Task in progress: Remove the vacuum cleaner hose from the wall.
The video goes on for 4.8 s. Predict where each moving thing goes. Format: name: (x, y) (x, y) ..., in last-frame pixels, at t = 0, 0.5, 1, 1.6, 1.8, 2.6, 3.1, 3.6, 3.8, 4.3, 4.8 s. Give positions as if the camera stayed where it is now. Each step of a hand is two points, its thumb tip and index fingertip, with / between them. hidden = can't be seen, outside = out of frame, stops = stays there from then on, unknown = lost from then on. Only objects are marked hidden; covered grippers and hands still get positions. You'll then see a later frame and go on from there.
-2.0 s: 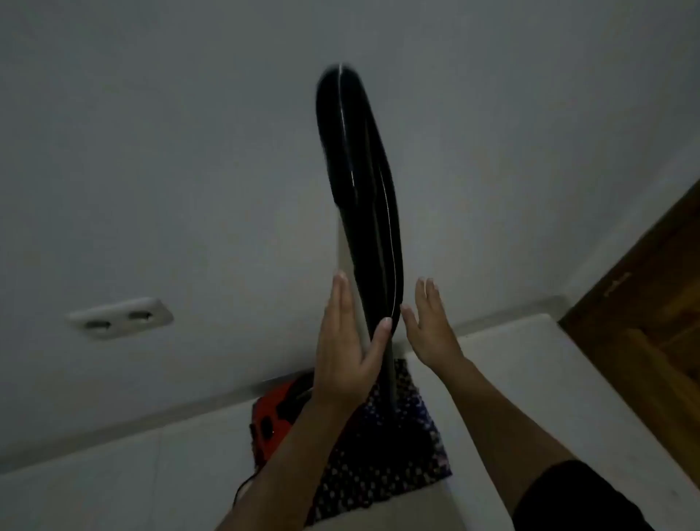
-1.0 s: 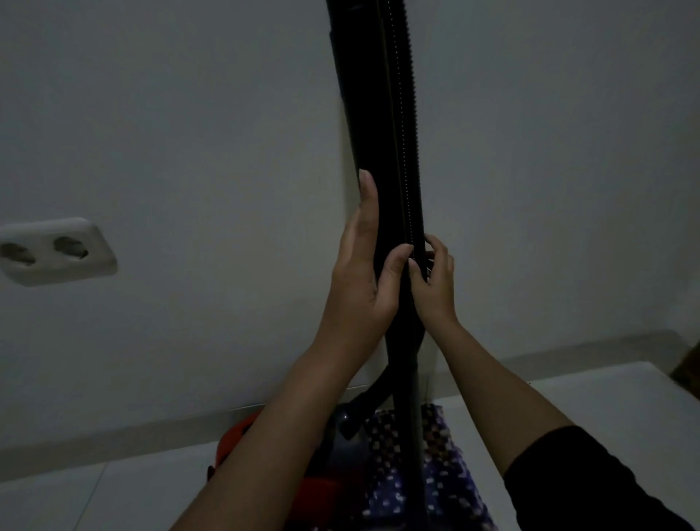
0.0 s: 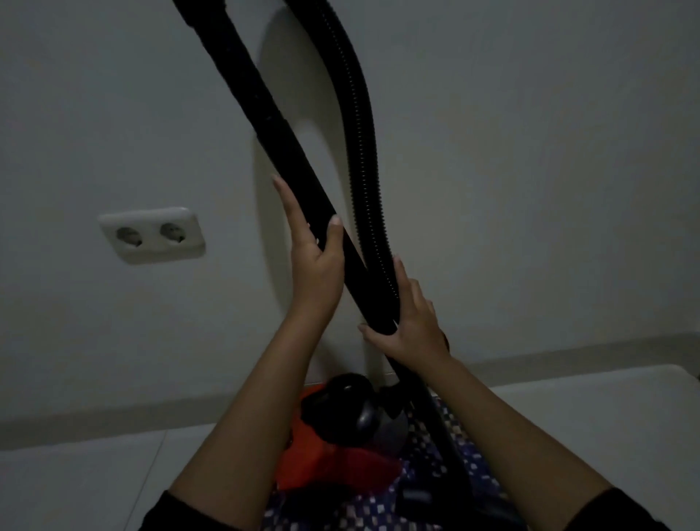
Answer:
black vacuum hose and wand with floor nozzle: (361, 282) (311, 316) (329, 343) (342, 339) (353, 336) (302, 70) outside hidden hidden outside outside
red and black vacuum cleaner canister: (337, 436) (337, 436) (337, 436) (337, 436) (341, 440) (289, 481) (123, 393) hidden hidden outside outside
left hand: (339, 216)/(277, 175) (275, 262)/(200, 225) (290, 326)/(233, 321) (348, 396)/(338, 369) (353, 401)/(354, 370) (317, 361)/(335, 318) (158, 282)/(229, 208) unknown
right hand: (361, 325)/(397, 254) (335, 355)/(340, 275) (360, 375)/(355, 304) (377, 362)/(368, 296) (383, 360)/(378, 296) (356, 197)/(349, 95) outside unknown

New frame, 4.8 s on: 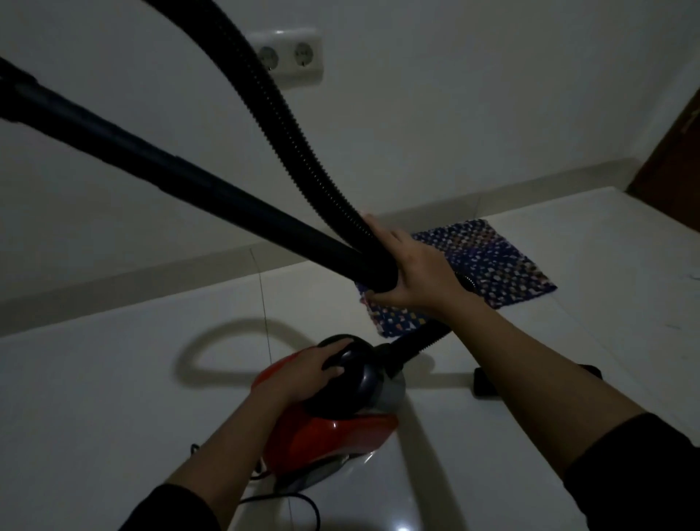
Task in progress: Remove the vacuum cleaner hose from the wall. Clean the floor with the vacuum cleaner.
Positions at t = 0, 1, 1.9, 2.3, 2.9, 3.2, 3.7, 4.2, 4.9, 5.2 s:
black vacuum hose and wand with floor nozzle: (350, 263) (354, 262) (373, 252) (389, 260) (420, 280) (429, 273) (420, 291) (409, 374) (486, 420) (533, 431)
left hand: (341, 365)/(351, 334) (262, 395)/(260, 390) (269, 353)/(270, 363) (378, 241)/(375, 209) (400, 275)/(423, 245) (408, 261)/(420, 246) (403, 289)/(422, 261) (380, 389)/(394, 355) (498, 444)/(502, 416) (560, 441)/(559, 420)
right hand: (364, 292)/(367, 209) (372, 292)/(382, 217) (385, 284)/(398, 205) (401, 296)/(409, 208) (431, 304)/(438, 216) (434, 294)/(462, 205) (437, 318)/(427, 274) (439, 369)/(437, 347) (517, 382)/(528, 378) (547, 382)/(551, 379)

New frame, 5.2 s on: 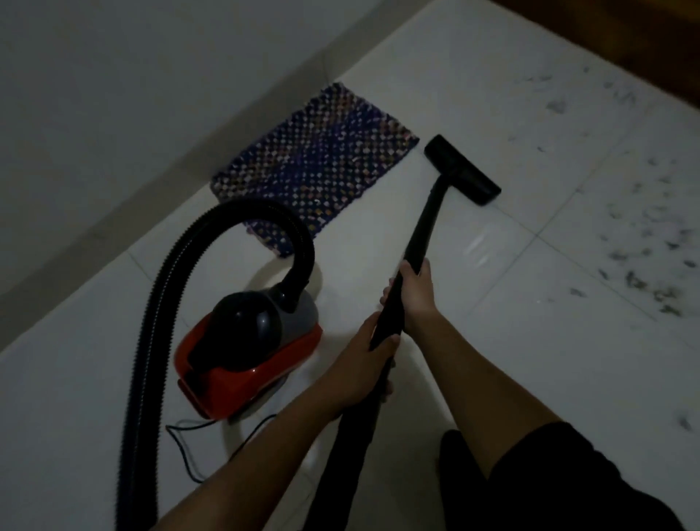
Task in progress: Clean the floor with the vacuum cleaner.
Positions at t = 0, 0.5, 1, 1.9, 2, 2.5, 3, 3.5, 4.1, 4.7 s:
black vacuum hose and wand with floor nozzle: (392, 317) (460, 356) (400, 418) outside outside outside outside (428, 457) (509, 274) (524, 237)
left hand: (398, 332)/(399, 311) (485, 395)/(490, 363) (404, 487)/(412, 431) outside outside outside outside outside/(430, 471) (533, 293)/(508, 272) (556, 241)/(534, 224)
right hand: (400, 266)/(406, 258) (464, 306)/(463, 294) (426, 344)/(447, 333) outside outside outside outside (449, 388)/(478, 383) (509, 237)/(507, 236) (519, 210)/(522, 215)

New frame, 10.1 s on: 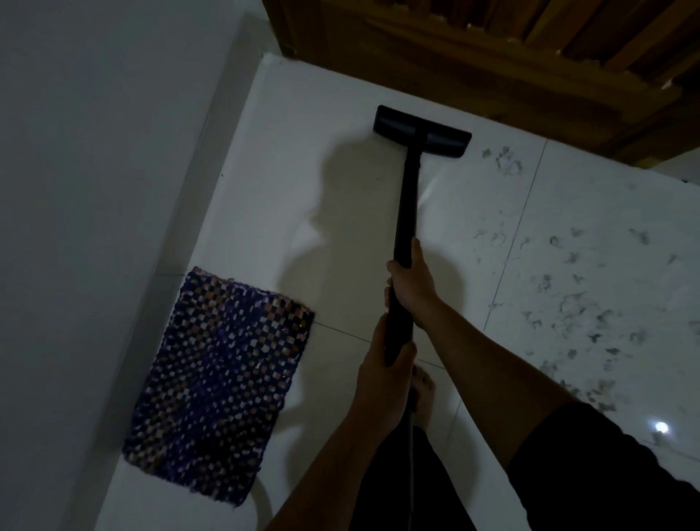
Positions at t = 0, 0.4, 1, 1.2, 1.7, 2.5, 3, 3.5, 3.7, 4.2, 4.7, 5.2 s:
black vacuum hose and wand with floor nozzle: (399, 314) (367, 374) (368, 394) (387, 380) (431, 381) (478, 346) (505, 315) (515, 341) (510, 360) (495, 381) (484, 398) (478, 415)
left hand: (413, 343)/(408, 310) (376, 412)/(365, 369) (375, 432)/(372, 392) (399, 412)/(397, 376) (452, 411)/(453, 382) (500, 372)/(496, 342) (532, 333)/(520, 305) (545, 364)/(540, 338) (541, 388)/(533, 360) (523, 409)/(516, 380) (510, 430)/(497, 393) (505, 449)/(494, 418)
right hand: (391, 265)/(413, 237) (360, 313)/(385, 279) (361, 335)/(388, 303) (379, 322)/(404, 290) (423, 323)/(446, 293) (468, 292)/(492, 265) (495, 264)/(516, 239) (504, 287)/(529, 260) (499, 304)/(520, 278) (488, 323)/(507, 293) (480, 336)/(492, 311) (476, 349)/(491, 321)

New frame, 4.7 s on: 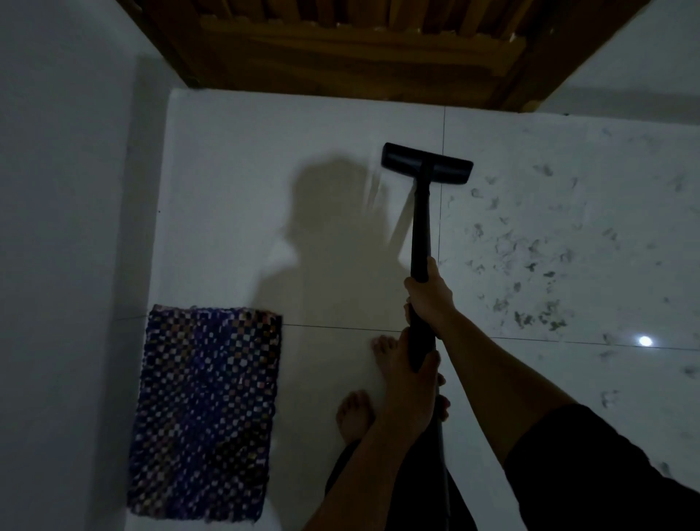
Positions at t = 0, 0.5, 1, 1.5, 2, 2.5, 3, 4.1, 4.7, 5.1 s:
black vacuum hose and wand with floor nozzle: (421, 333) (419, 348) (426, 376) (447, 413) (454, 455) (463, 522) outside outside outside outside
left hand: (435, 347)/(425, 323) (434, 363)/(425, 344) (442, 402)/(436, 377) (473, 446)/(460, 413) (478, 498)/(462, 462) outside outside outside outside outside
right hand: (410, 284)/(418, 261) (409, 296)/(419, 270) (412, 320)/(424, 292) (428, 352)/(439, 321) (432, 387)/(442, 354) (444, 439)/(457, 402) (488, 490)/(506, 446) outside outside outside

